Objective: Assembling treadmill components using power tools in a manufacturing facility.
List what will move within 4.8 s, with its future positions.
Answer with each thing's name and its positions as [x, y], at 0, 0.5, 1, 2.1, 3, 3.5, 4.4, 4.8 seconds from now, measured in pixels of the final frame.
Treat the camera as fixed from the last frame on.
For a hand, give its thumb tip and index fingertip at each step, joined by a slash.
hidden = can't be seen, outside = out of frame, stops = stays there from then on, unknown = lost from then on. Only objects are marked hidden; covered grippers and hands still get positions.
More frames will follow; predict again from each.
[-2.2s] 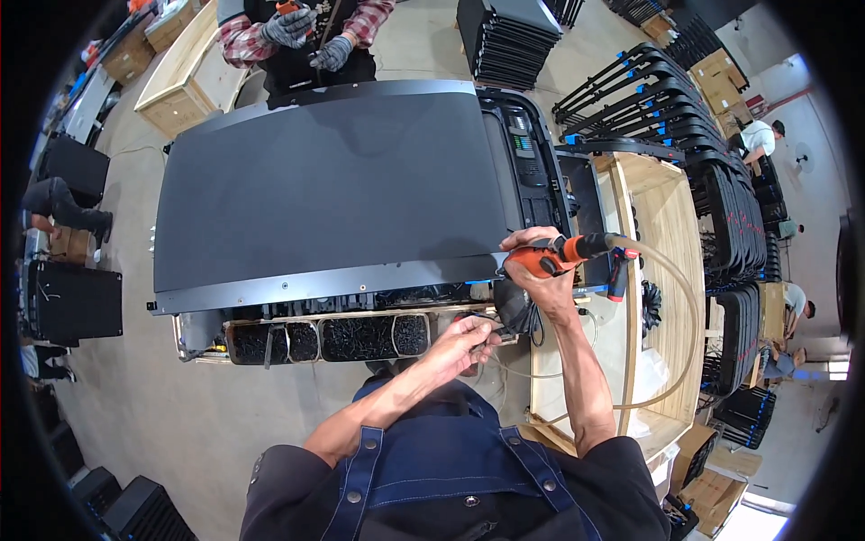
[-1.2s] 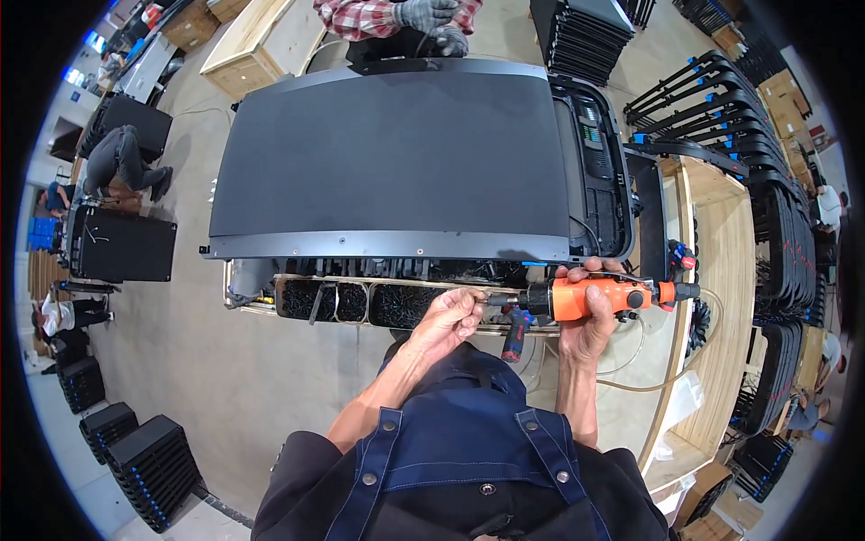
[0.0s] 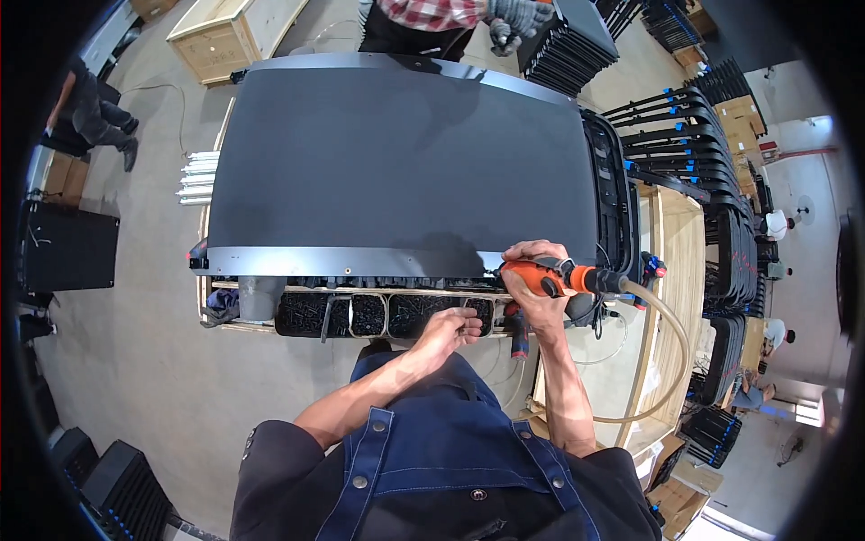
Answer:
orange pneumatic screwdriver: [551, 277] [573, 293] [554, 305] [364, 274] [394, 297] [313, 271] [190, 251] [315, 303]
small black screws: [470, 326] [446, 322] [437, 321] [346, 304] [319, 318] [265, 296] [259, 318] [297, 322]
left hand: [463, 314]/[474, 312] [445, 314]/[451, 318] [429, 320]/[438, 320] [349, 298]/[353, 316] [304, 317]/[319, 312] [254, 295]/[266, 291] [253, 299]/[270, 324] [292, 312]/[302, 327]
right hand: [506, 273]/[528, 252] [538, 288]/[564, 257] [551, 301]/[562, 267] [331, 274]/[340, 247] [378, 300]/[402, 244] [291, 264]/[317, 223] [185, 276]/[177, 248] [299, 299]/[327, 259]

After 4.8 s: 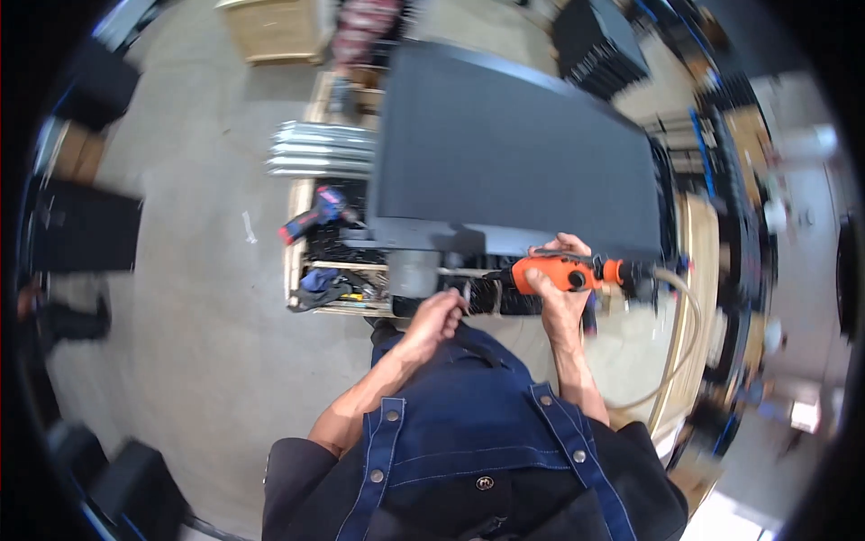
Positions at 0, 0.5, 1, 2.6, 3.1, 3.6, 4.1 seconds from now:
orange pneumatic screwdriver: [557, 275] [641, 358] [627, 312] [630, 303] stops
steel roller with black pulley: hidden hidden hidden hidden [647, 280] [703, 294] [698, 328]
small black screws: [459, 300] [494, 309] hidden hidden hidden hidden hidden
left hand: [455, 291]/[464, 305] [496, 296]/[495, 298] [482, 351]/[475, 352] [632, 346]/[620, 348] [615, 365]/[605, 370] [675, 320]/[671, 314] [707, 342]/[701, 326]
right hand: [534, 272]/[563, 240] [640, 351]/[643, 352] [616, 310]/[621, 307] [628, 336]/[625, 338] [630, 276]/[629, 280] [697, 313]/[691, 309] [707, 311]/[696, 309]

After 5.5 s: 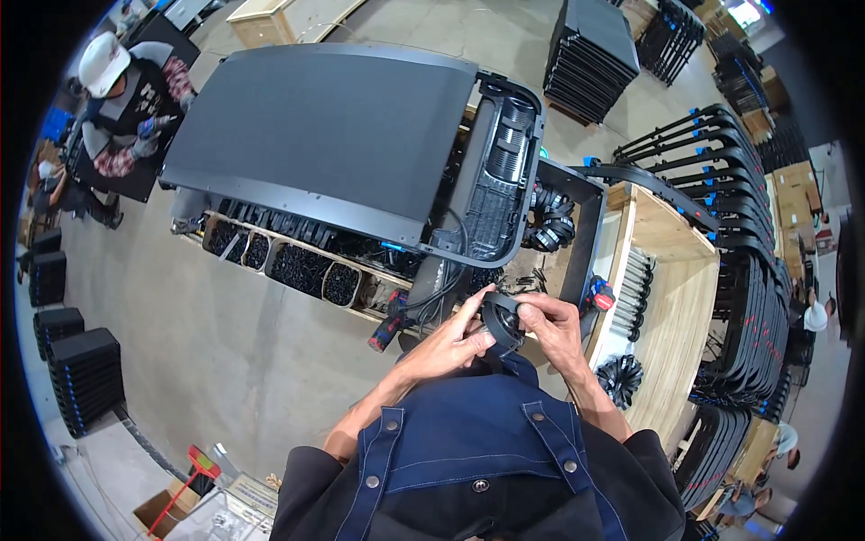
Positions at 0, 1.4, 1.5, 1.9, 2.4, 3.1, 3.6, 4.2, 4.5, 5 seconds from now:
steel roller with black pulley: [492, 331] [452, 55] [452, 56] [436, 56] [437, 71] [447, 68] [485, 94] [402, 278] [405, 276] [412, 262]
left hand: [497, 337]/[491, 288] [450, 76]/[445, 66] [445, 77]/[443, 67] [522, 203]/[507, 190] [483, 306]/[479, 296] [380, 281]/[375, 281] [419, 284]/[413, 284] [411, 282]/[396, 283] [414, 280]/[399, 280] [406, 270]/[407, 263]
right hand: [520, 311]/[511, 303] [528, 52]/[533, 75] [526, 51]/[529, 74] [436, 43]/[449, 57] [437, 56]/[440, 70] [451, 62]/[469, 81] [501, 94]/[504, 106] [535, 158]/[533, 158] [499, 300]/[497, 292] [536, 278]/[535, 274]

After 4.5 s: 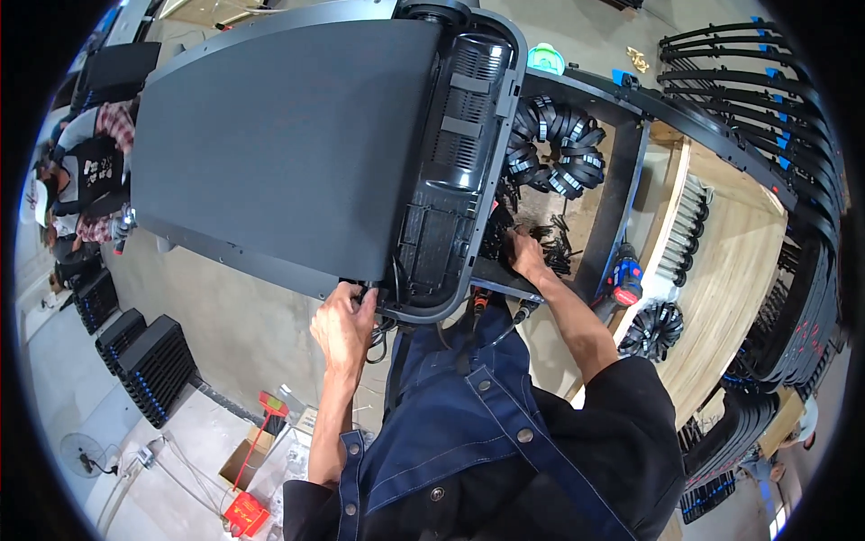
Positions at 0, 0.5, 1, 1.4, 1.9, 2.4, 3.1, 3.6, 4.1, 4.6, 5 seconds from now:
blue cordless drill with long bit: [622, 281] [622, 281] [622, 281] [622, 281] [622, 281] [622, 281] [516, 371] [507, 366] [521, 352] [523, 346] [521, 341]
steel roller with black pulley: [362, 291] [357, 289] [366, 283] [373, 278] [380, 273] hidden hidden hidden hidden hidden [369, 289]
long black bolt: hidden [530, 266] [437, 293] [405, 291] [393, 282] hidden hidden hidden hidden hidden hidden
left hand: [373, 295]/[358, 297] [353, 300]/[353, 291] [366, 278]/[376, 277] [355, 280]/[382, 277] [362, 284]/[378, 277] [361, 287]/[369, 277] [368, 287]/[371, 279] [364, 286]/[370, 279] [365, 283]/[373, 273] [355, 287]/[383, 276] [349, 244]/[349, 200]
right hand: [513, 251]/[511, 241] [538, 262]/[540, 252] [463, 316]/[469, 310] [419, 314]/[426, 317] [404, 305]/[404, 298] [568, 305]/[594, 305] [492, 380]/[513, 357] [477, 376]/[491, 352] [494, 364]/[506, 345] [499, 360]/[507, 344] [495, 356]/[501, 337]

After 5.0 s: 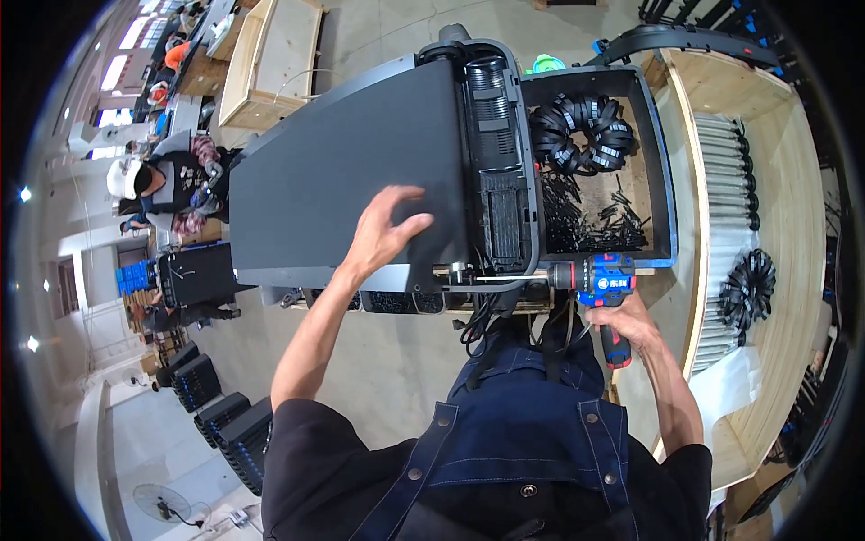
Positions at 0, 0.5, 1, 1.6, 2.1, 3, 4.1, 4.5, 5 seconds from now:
blue cordless drill with long bit: [604, 283] [640, 275] [676, 221] [666, 229] stops
left hand: [432, 225]/[425, 196] [394, 242]/[382, 221] [398, 240]/[386, 219] [368, 272]/[360, 247] [303, 255]/[296, 239] [309, 259]/[303, 244] [310, 263]/[302, 248] [316, 281]/[302, 255] [282, 291]/[275, 275]
right hand: [589, 316]/[590, 297] [615, 295]/[624, 272] [664, 224]/[679, 215] [587, 311]/[607, 299] [438, 267]/[447, 264] [448, 283]/[448, 287] [475, 311]/[464, 311] [428, 249]/[417, 244] [368, 259]/[360, 254]

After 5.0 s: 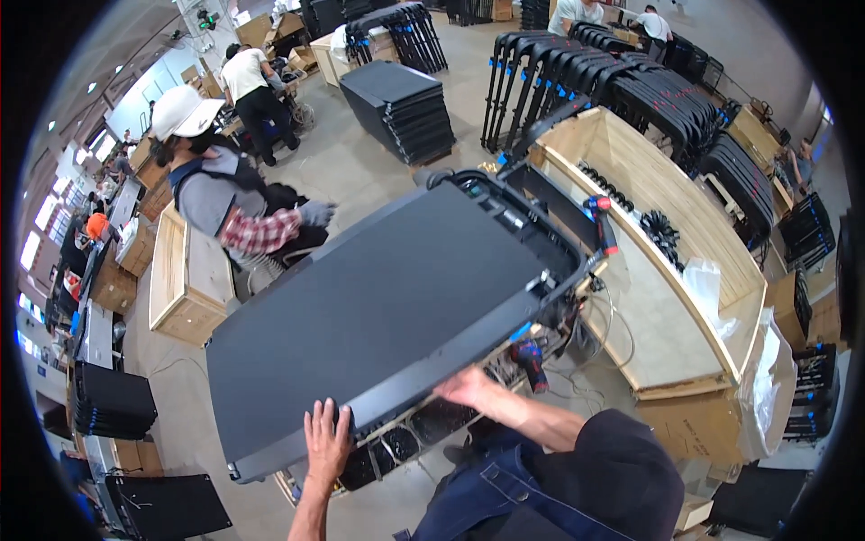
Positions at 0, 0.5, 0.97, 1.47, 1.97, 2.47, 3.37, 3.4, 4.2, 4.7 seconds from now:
blue cordless drill with short bit: [528, 361] [528, 361] [528, 361] [528, 361] [528, 361] [541, 352] [565, 357] [566, 356] [560, 329] [563, 317]
treadmill deck: [392, 311] [415, 237] [403, 243] [422, 276] [400, 296] [419, 292] stops
small black screw: hidden hidden hidden hidden hidden hidden [489, 397] [489, 397] [511, 356] [511, 335]
left hand: [347, 440]/[344, 409] [214, 373]/[171, 316] [244, 210]/[230, 218] [314, 240]/[314, 239] [343, 368]/[329, 354] [485, 403]/[484, 401] [492, 397]/[487, 397] [493, 395]/[488, 395] [494, 363]/[491, 358] [500, 332]/[497, 332]
right hand: [447, 348]/[436, 349] [459, 320]/[447, 319] [450, 354]/[442, 355] [491, 389]/[491, 392] [492, 347]/[501, 321] [532, 368]/[551, 345] [576, 368]/[568, 361] [577, 368]/[570, 360] [570, 349]/[560, 343] [575, 336]/[565, 325]

